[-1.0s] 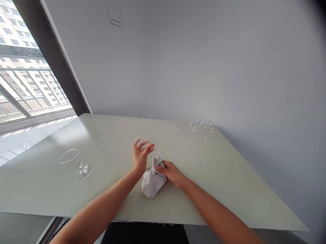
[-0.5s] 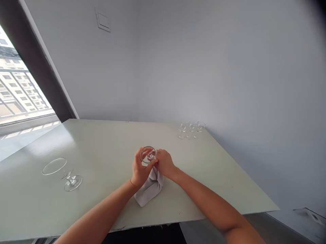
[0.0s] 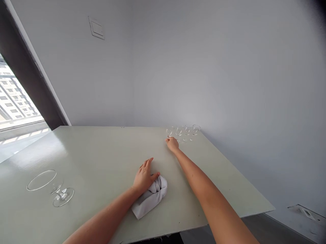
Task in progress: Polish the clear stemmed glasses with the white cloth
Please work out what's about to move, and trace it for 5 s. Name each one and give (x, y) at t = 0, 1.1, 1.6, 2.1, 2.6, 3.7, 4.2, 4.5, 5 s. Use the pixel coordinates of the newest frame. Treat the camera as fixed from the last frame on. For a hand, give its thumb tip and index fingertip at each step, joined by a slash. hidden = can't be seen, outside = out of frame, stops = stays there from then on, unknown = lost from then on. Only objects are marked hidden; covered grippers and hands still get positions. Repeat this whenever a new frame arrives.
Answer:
white cloth: (151, 197) (148, 193) (155, 175) (160, 175) (172, 169) (157, 174) (158, 171) (158, 179) (156, 176)
clear stemmed glass: (51, 187) (51, 187) (51, 187) (62, 184) (142, 153) (150, 167) (151, 164) (149, 173) (149, 169)
left hand: (157, 172)/(153, 159) (148, 163)/(150, 156) (47, 206)/(7, 218) (78, 180)/(63, 178) (147, 160)/(140, 147) (152, 169)/(152, 160) (153, 169)/(151, 158) (151, 173)/(151, 180) (150, 170)/(150, 170)
right hand: (167, 140)/(167, 141) (156, 175)/(161, 179) (165, 159)/(166, 163) (168, 156)/(169, 158) (177, 151)/(176, 150) (159, 162)/(157, 166) (161, 161)/(160, 164) (164, 176)/(159, 174) (161, 171)/(156, 168)

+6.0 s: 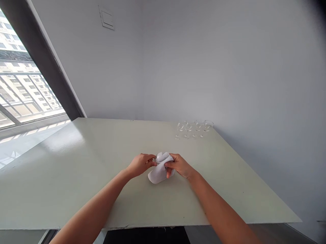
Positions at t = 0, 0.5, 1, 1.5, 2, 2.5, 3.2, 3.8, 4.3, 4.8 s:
white cloth: (160, 168) (161, 169) (173, 152) (166, 154) (158, 154) (157, 174) (154, 161) (156, 166) (160, 173) (152, 161)
clear stemmed glass: (155, 161) (154, 162) (154, 159) (159, 161) (157, 150) (155, 154) (146, 151) (146, 149) (144, 148) (132, 143)
left hand: (156, 163)/(156, 162) (158, 166)/(155, 165) (155, 161)/(153, 164) (162, 168)/(160, 164) (153, 157)/(155, 149) (156, 156)/(156, 146) (149, 150)/(148, 151) (147, 148)/(148, 147) (148, 148)/(141, 140) (136, 142)/(125, 137)
right hand: (165, 164)/(162, 162) (166, 171)/(165, 171) (177, 155)/(172, 155) (168, 153)/(164, 155) (164, 156)/(159, 154) (162, 160)/(159, 165) (155, 173)/(149, 172) (163, 157)/(160, 152) (162, 156)/(159, 159) (155, 169)/(154, 159)

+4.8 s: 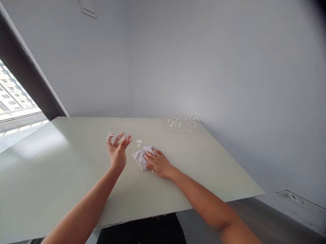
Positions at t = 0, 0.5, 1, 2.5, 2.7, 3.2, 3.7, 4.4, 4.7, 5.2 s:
white cloth: (143, 157) (188, 150) (160, 179) (166, 174) (165, 175) (153, 154) (145, 164) (99, 133) (42, 151) (2, 181)
clear stemmed glass: (122, 140) (128, 143) (132, 146) (161, 126) stops
left hand: (126, 139)/(115, 135) (132, 142)/(121, 135) (135, 145)/(124, 136) (158, 191)/(159, 179) (154, 175)/(158, 175) (136, 142)/(142, 141) (155, 182)/(153, 164) (110, 136)/(104, 132) (62, 150)/(49, 148) (32, 178)/(15, 174)
right hand: (146, 165)/(145, 155) (182, 152)/(186, 152) (138, 153)/(139, 149) (170, 146)/(170, 149) (168, 169)/(172, 170) (170, 171)/(166, 169) (158, 172)/(156, 175) (165, 166)/(164, 169) stops

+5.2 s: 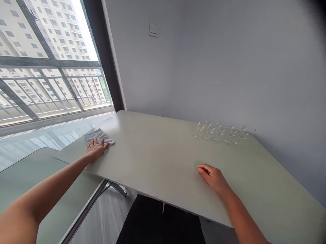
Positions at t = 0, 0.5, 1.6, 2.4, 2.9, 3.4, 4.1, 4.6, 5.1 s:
white cloth: (98, 140) (137, 146) (249, 162) (200, 179) stops
clear stemmed glass: (200, 129) (200, 129) (200, 129) (200, 129) (200, 129) (198, 128) (134, 119) stops
left hand: (109, 143)/(102, 138) (142, 158)/(140, 147) (177, 157)/(177, 151) (177, 157)/(177, 151) (189, 141)/(189, 135) (200, 129)/(199, 129) (138, 122)/(137, 121) (139, 125)/(134, 121) (198, 136)/(196, 131)
right hand: (200, 169)/(198, 171) (197, 170)/(193, 171) (239, 164)/(244, 160) (186, 160)/(193, 165) (184, 157)/(185, 158) stops

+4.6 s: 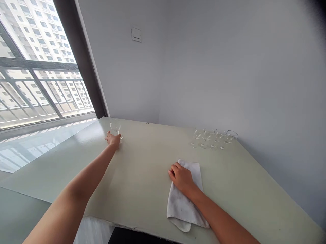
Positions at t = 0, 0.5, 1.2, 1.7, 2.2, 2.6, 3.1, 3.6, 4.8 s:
clear stemmed glass: (196, 138) (196, 138) (182, 137) (115, 137) (111, 136) (108, 136) stops
clear stemmed glass: (206, 138) (206, 138) (206, 138) (206, 138) (206, 138) (206, 138) (193, 139) (143, 152) (103, 141)
left hand: (121, 134)/(115, 131) (185, 143)/(183, 138) (184, 140)/(183, 138) (122, 141)/(120, 139) unknown
right hand: (171, 171)/(173, 174) (172, 170)/(172, 172) (172, 170)/(173, 173) (171, 170)/(173, 175) (171, 170)/(173, 174) (195, 150)/(195, 148) (189, 142)/(190, 140) (146, 165)/(143, 152) (211, 148)/(215, 144)

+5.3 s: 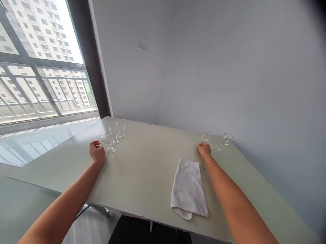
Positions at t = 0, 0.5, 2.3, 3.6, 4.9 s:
white cloth: (188, 188) (188, 188) (188, 188) (188, 188) (155, 159)
clear stemmed glass: (205, 141) (143, 152) (100, 148) stops
clear stemmed glass: (226, 141) (226, 141) (217, 142) (115, 167) (91, 161)
left hand: (100, 148)/(98, 142) (149, 159)/(150, 156) (94, 162)/(89, 157) (122, 171)/(121, 167) (168, 211)/(167, 198)

